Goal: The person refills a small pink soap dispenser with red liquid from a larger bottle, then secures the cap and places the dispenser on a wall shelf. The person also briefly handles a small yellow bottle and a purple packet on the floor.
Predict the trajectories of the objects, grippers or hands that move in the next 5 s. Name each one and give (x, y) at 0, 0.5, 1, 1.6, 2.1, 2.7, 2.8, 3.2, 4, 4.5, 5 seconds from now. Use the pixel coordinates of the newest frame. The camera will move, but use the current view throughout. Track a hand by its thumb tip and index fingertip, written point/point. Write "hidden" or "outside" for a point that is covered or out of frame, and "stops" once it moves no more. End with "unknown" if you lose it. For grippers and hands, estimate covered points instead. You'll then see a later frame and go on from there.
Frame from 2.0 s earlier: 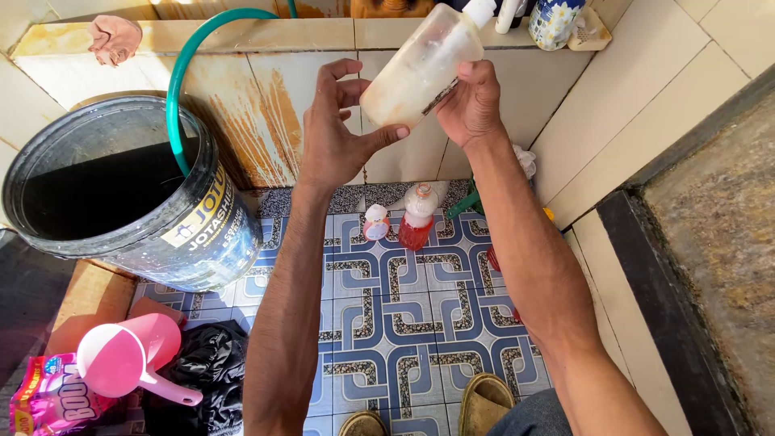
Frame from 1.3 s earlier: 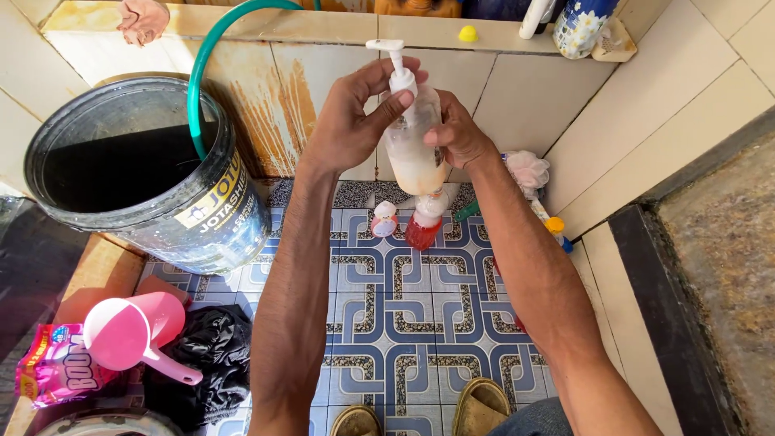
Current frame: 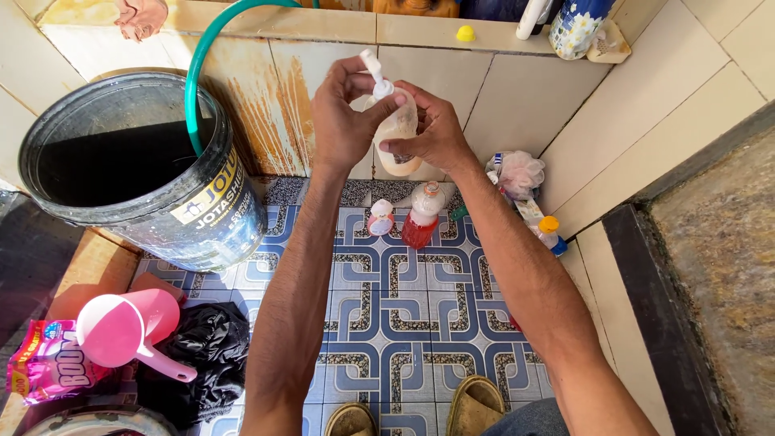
clear pump dispenser bottle: (396, 128) (394, 130) (413, 111) (427, 99) (399, 113) (397, 116) (398, 116) (398, 125) (403, 130) (404, 134) (404, 141)
left hand: (406, 93)/(375, 67) (405, 98)/(373, 72) (415, 104)/(393, 87) (419, 123)/(410, 95) (388, 106)/(379, 87) (379, 111)/(363, 78) (388, 94)/(366, 87) (378, 98)/(374, 76) (392, 100)/(374, 76) (387, 105)/(376, 81) (393, 103)/(395, 91)
right hand: (382, 146)/(390, 85) (377, 150)/(386, 89) (402, 134)/(414, 83) (406, 124)/(436, 70) (384, 144)/(394, 77) (379, 144)/(390, 78) (380, 144)/(389, 79) (374, 145)/(387, 84) (380, 147)/(391, 88) stops

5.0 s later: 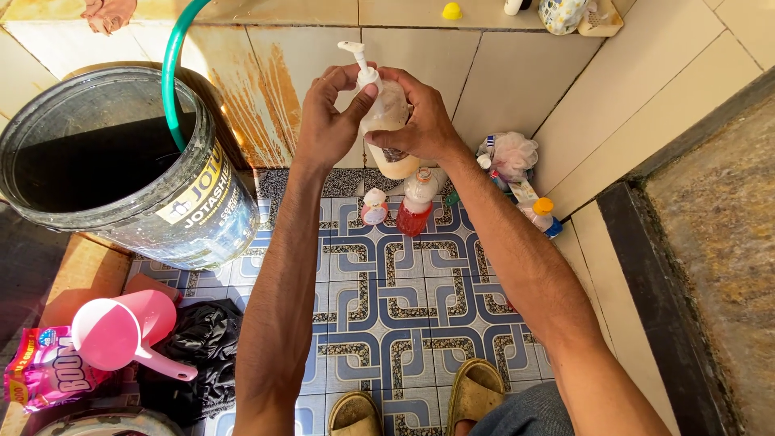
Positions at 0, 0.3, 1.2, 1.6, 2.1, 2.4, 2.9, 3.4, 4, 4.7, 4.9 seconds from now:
clear pump dispenser bottle: (387, 126) (383, 131) (384, 125) (450, 62) outside outside outside outside outside hidden hidden
uncapped bottle of red liquid with orange neck ring: (417, 203) (417, 203) (417, 203) (417, 203) (417, 203) (417, 203) (417, 203) (417, 203) (417, 203) (401, 230) (397, 226)
left hand: (375, 86)/(376, 73) (380, 90)/(362, 83) (385, 85)/(372, 72) (434, 109)/(421, 54) (464, 22)/outside (451, 15)/outside (435, 35)/outside (384, 63)/(375, 31) (362, 172)/(354, 160) (374, 212)/(370, 205) (375, 214)/(372, 208)
right hand: (366, 137)/(371, 73) (365, 142)/(372, 75) (366, 137)/(373, 75) (435, 54)/(487, 19) outside outside (457, 22)/outside (422, 72)/(420, 91) (400, 151)/(405, 139) (401, 244)/(417, 220) (402, 237)/(415, 219)

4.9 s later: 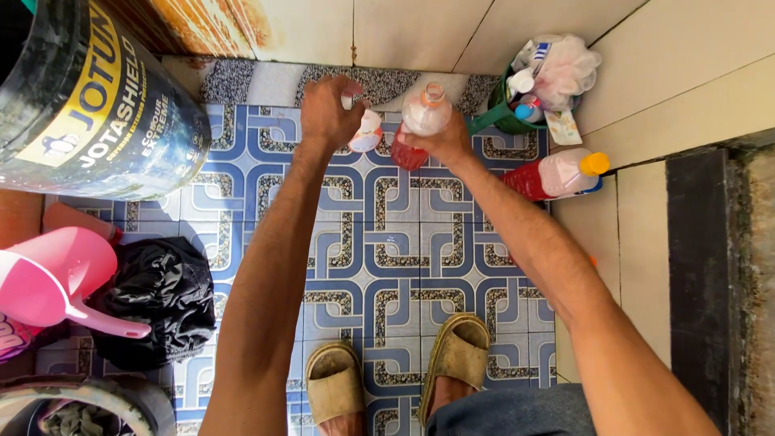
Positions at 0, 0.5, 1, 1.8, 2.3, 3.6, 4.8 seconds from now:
uncapped bottle of red liquid with orange neck ring: (420, 126) (425, 164) (435, 164) (439, 163) (433, 154) (433, 145) (434, 159)
left hand: (363, 102)/(360, 92) (356, 136)/(351, 103) (366, 137)/(363, 118) (362, 136)/(360, 119) (357, 123)/(354, 111) (356, 125)/(355, 115) (356, 134)/(350, 114)
right hand: (399, 137)/(416, 113) (408, 169)/(416, 119) (405, 169)/(409, 119) (414, 170)/(414, 122) (408, 163)/(407, 112) stops

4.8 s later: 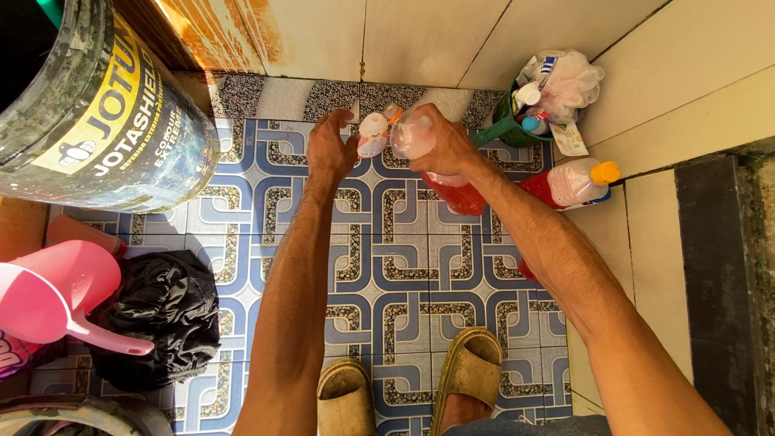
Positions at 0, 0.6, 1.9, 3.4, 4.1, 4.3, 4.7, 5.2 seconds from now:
uncapped bottle of red liquid with orange neck ring: (436, 161) (440, 155) (443, 149) (438, 154) (438, 152) (436, 152) (436, 151) (430, 98)
left hand: (357, 137)/(351, 117) (358, 135)/(357, 123) (363, 138)/(362, 128) (361, 134)/(359, 124) (360, 133)/(358, 124) (360, 133)/(358, 124) (360, 123)/(358, 116) (404, 38)/(404, 32)
right hand: (410, 167)/(413, 115) (414, 165)/(415, 118) (417, 165)/(413, 116) (413, 166)/(413, 121) (415, 165)/(413, 118) (414, 165)/(412, 117) (411, 157)/(414, 106) (406, 87)/(431, 29)

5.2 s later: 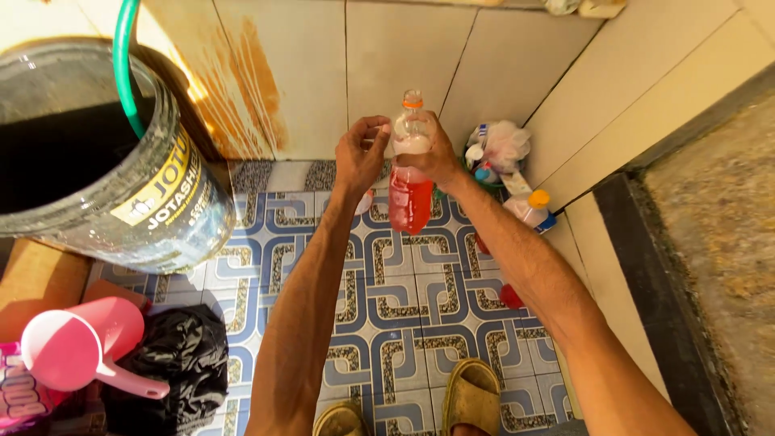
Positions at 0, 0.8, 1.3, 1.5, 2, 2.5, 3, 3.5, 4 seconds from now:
uncapped bottle of red liquid with orange neck ring: (412, 167) (446, 201) (443, 203) (442, 203) (443, 203) (442, 204) (442, 202) (409, 157) (414, 159)
small pink soap dispenser: (364, 201) (364, 201) (374, 188) (373, 188) (374, 190) (376, 193) (376, 191) (365, 174) (365, 174)
left hand: (386, 126)/(387, 122) (377, 174)/(375, 169) (377, 178)/(376, 176) (375, 181)/(375, 175) (375, 184)/(374, 178) (378, 187)/(377, 182) (377, 184)/(377, 177) (380, 130)/(379, 128) (382, 127)/(383, 112)
right hand: (391, 160)/(407, 118) (421, 211)/(416, 166) (419, 217)/(411, 172) (419, 218)/(409, 172) (420, 220)/(410, 173) (421, 223)/(411, 176) (419, 220)/(411, 175) (391, 158)/(404, 117) (386, 149)/(404, 107)

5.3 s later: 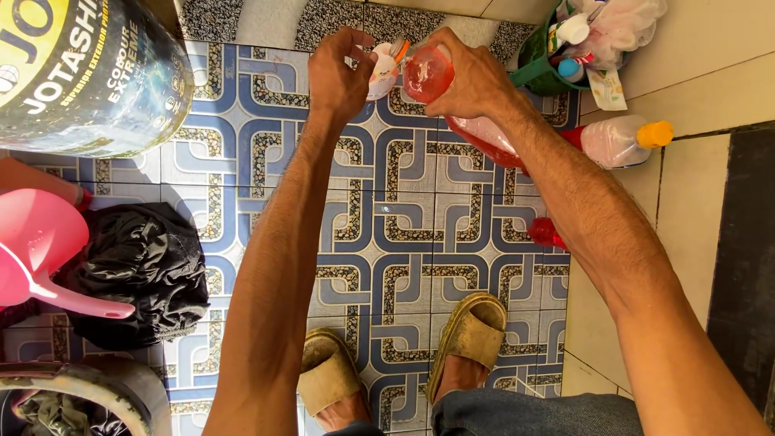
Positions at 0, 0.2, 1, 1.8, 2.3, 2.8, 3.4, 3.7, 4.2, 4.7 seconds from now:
uncapped bottle of red liquid with orange neck ring: (463, 104) (462, 105) (462, 107) (460, 104) (461, 112) stops
small pink soap dispenser: (383, 71) (381, 73) (381, 77) (391, 71) (389, 69) (379, 78) (377, 93) stops
left hand: (373, 53)/(371, 43) (366, 57)/(371, 46) (366, 63)/(370, 53) (383, 73)/(386, 49) (391, 75)/(387, 54) (375, 86)/(374, 49) (366, 80)/(356, 59) stops
right hand: (427, 118)/(429, 47) (427, 119)/(430, 48) (428, 122)/(426, 55) (426, 106)/(444, 42) (431, 118)/(437, 53) (432, 125)/(432, 60) (431, 131)/(431, 65) (427, 134)/(425, 69) stops

